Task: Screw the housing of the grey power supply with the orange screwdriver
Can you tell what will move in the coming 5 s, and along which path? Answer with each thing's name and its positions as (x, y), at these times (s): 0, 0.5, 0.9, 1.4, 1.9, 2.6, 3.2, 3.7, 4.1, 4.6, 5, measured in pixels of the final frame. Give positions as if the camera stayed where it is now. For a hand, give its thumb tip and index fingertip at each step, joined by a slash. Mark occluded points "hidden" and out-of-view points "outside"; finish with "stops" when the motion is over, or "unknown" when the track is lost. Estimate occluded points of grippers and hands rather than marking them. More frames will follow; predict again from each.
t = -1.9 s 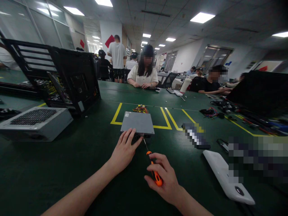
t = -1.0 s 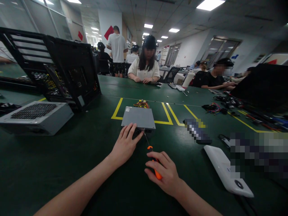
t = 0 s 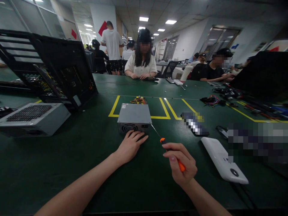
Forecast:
orange and black screwdriver: (170, 152) (168, 151) (165, 155) (164, 148) (164, 147) (163, 149) (160, 147) (158, 161) (150, 173) (142, 175) (143, 167)
small metal screw: hidden hidden hidden hidden (139, 143) (140, 145) (138, 142) (135, 143) (135, 144) (135, 143) (136, 135)
left hand: (139, 143)/(149, 136) (140, 145)/(148, 139) (139, 144)/(142, 143) (139, 144)/(140, 145) (139, 143)/(138, 141) (139, 146)/(140, 141) (137, 144)/(139, 137) (134, 143)/(137, 135) (134, 143)/(138, 134) (135, 141)/(139, 132) (136, 140)/(140, 138)
right hand: (171, 157)/(165, 156) (168, 156)/(162, 155) (170, 153)/(165, 152) (157, 146)/(162, 142) (156, 145)/(162, 139) (154, 147)/(165, 139) (156, 147)/(158, 141) (156, 167)/(156, 158) (149, 172)/(144, 169) (142, 170)/(138, 169) (144, 164)/(140, 162)

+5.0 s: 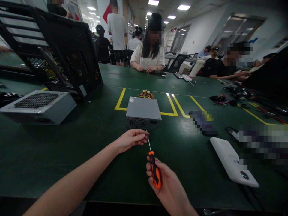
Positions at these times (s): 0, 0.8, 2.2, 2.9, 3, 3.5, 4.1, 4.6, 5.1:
orange and black screwdriver: (153, 163) (171, 166) (146, 170) (148, 171) (151, 170) (160, 154) (161, 152) (162, 150) (170, 149)
small metal screw: (146, 131) (167, 132) (141, 133) (143, 135) (146, 134) (157, 125) (158, 124) stops
left hand: (146, 136)/(149, 134) (145, 160)/(148, 154) (141, 128)/(142, 130) (144, 131)/(146, 135) (145, 131)/(149, 133) (144, 129)/(148, 132) (144, 130)/(148, 132) (145, 130)/(148, 131) (130, 121)/(131, 112)
right hand: (154, 160)/(150, 159) (172, 163)/(166, 159) (147, 166)/(141, 165) (148, 166)/(145, 164) (150, 163)/(147, 162) (160, 149)/(159, 148) (160, 147)/(158, 146) (162, 147)/(158, 145) (173, 148)/(172, 146)

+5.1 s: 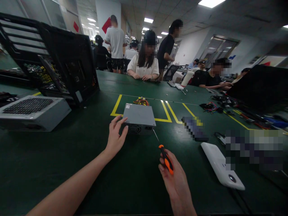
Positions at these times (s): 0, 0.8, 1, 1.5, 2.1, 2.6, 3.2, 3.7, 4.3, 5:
orange and black screwdriver: (164, 155) (165, 149) (160, 152) (161, 156) (154, 156) (151, 156) (149, 156) (152, 156) stops
left hand: (126, 127)/(127, 118) (125, 125)/(128, 120) (125, 124)/(128, 120) (125, 126)/(127, 122) (124, 122)/(125, 119) (131, 130)/(137, 121) stops
right hand: (167, 153)/(166, 151) (164, 153)/(164, 154) (158, 159)/(158, 161) (160, 169)/(157, 162) (146, 172)/(148, 160) (145, 170)/(146, 161) (144, 167)/(144, 161) (146, 168)/(146, 157) (146, 168)/(148, 160) (147, 168)/(149, 160)

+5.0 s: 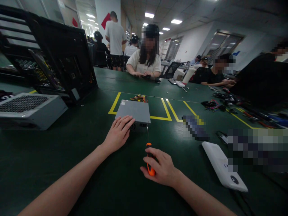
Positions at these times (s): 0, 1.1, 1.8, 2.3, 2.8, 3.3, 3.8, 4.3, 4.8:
left hand: (128, 130)/(136, 120) (128, 130)/(135, 120) (135, 135)/(144, 127) (137, 136)/(145, 127) (136, 136)/(144, 127) (138, 136)/(146, 128) (138, 137)/(147, 127) unknown

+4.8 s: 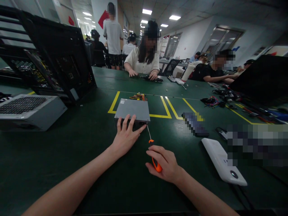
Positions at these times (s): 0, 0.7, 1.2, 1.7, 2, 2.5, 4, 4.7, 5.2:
right hand: (148, 164)/(148, 156) (149, 165)/(148, 153) (150, 162)/(151, 155) (150, 162)/(151, 158) (150, 162)/(152, 156) (151, 161)/(151, 157) (152, 159)/(151, 157) (152, 160)/(152, 157) (154, 158)/(152, 150)

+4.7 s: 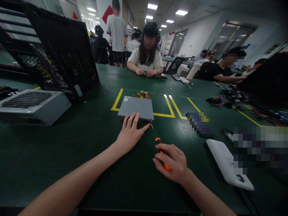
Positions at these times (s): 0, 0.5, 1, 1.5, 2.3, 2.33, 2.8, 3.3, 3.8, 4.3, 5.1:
orange and black screwdriver: (162, 150) (163, 151) (163, 150) (162, 150) (163, 150) (163, 150) (164, 149) (166, 145) (166, 145) (164, 147) (164, 149)
right hand: (156, 159)/(156, 156) (158, 158)/(157, 150) (157, 159)/(158, 152) (157, 159)/(156, 153) (157, 160)/(157, 155) (157, 159)/(157, 153) (161, 157)/(160, 148) (166, 152)/(165, 149) (164, 152)/(162, 151) (163, 153)/(164, 150) (163, 156)/(162, 154)

